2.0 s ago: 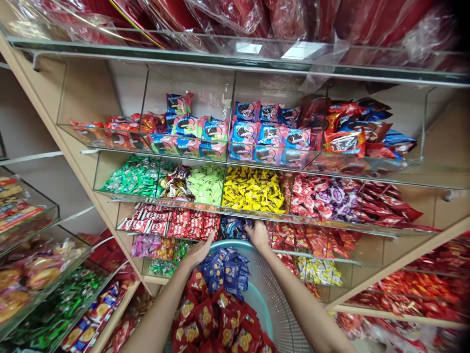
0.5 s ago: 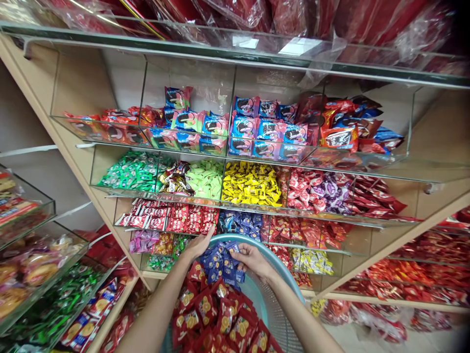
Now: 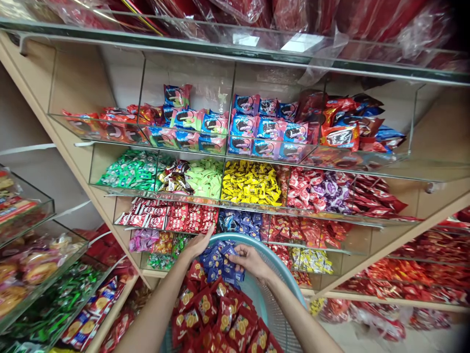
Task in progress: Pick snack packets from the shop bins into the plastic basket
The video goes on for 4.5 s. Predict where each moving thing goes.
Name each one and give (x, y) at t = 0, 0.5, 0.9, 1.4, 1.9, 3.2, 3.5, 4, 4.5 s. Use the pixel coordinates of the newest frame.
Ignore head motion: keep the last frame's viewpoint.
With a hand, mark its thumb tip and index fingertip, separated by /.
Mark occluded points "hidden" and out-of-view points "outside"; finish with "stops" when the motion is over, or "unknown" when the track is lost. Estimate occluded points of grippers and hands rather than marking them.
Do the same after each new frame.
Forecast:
small blue snack packet: hidden hidden hidden hidden hidden hidden (243, 227) (234, 235) (234, 242)
right hand: (232, 257)/(233, 257) (233, 257)/(232, 259) (230, 259)/(230, 254) (220, 260)/(221, 250) (226, 254)/(225, 244) (236, 209)/(235, 209) (243, 221)/(242, 223) (244, 234)/(241, 234) (248, 243)/(244, 239)

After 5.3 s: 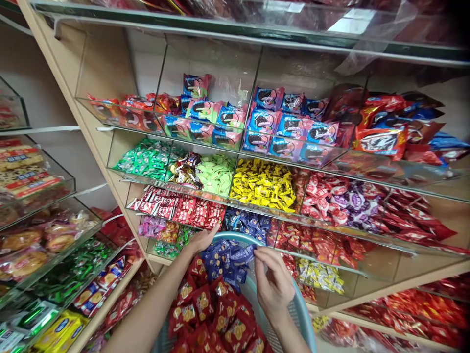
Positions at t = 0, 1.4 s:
small blue snack packet: (242, 255) (235, 243)
right hand: (259, 262)/(256, 255) (247, 259)/(246, 247)

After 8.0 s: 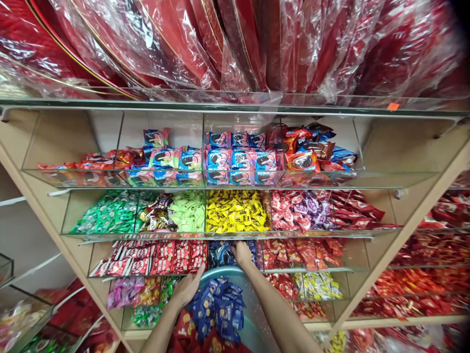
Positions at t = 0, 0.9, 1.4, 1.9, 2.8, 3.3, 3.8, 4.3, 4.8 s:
teal plastic basket: (229, 317) (233, 323) (232, 327) (233, 328) (231, 323) (232, 324) (234, 327) stops
small blue snack packet: hidden (238, 252) (230, 288) (222, 291) hidden hidden hidden hidden hidden
small blue snack packet: hidden hidden hidden hidden hidden hidden (235, 274) (238, 296) (234, 292)
right hand: (233, 247)/(234, 244) (240, 248)/(240, 250) (227, 284)/(233, 287) (223, 291)/(224, 293) (232, 262)/(239, 250) (236, 260)/(239, 251) (241, 284)/(240, 274) (247, 299)/(242, 292) (237, 291)/(234, 288)

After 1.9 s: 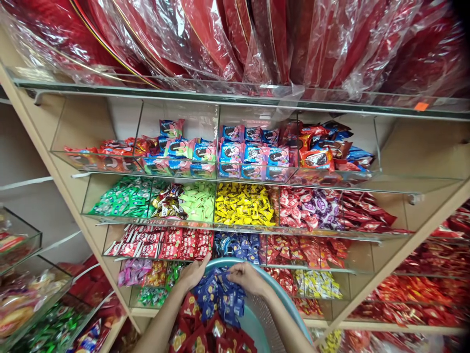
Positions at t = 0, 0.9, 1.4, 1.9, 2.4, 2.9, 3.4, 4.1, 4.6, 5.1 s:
small blue snack packet: hidden hidden hidden (239, 264) (241, 284) (237, 280) hidden hidden hidden hidden
right hand: (227, 277)/(228, 280) (236, 253)/(243, 242) (240, 251)/(243, 244) (245, 273)/(244, 264) (249, 287)/(245, 281) (241, 279)/(238, 276) (248, 247)/(250, 250) (249, 244)/(249, 245) (230, 283)/(232, 289) (227, 288)/(230, 293)

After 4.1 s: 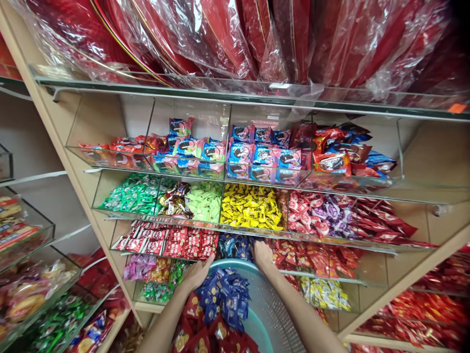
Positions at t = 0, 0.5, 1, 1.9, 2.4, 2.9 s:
right hand: (254, 247)/(254, 247) (234, 285)/(236, 292) (231, 291)/(233, 296) (227, 292)/(230, 293) (243, 255)/(243, 257) (254, 241)/(255, 237)

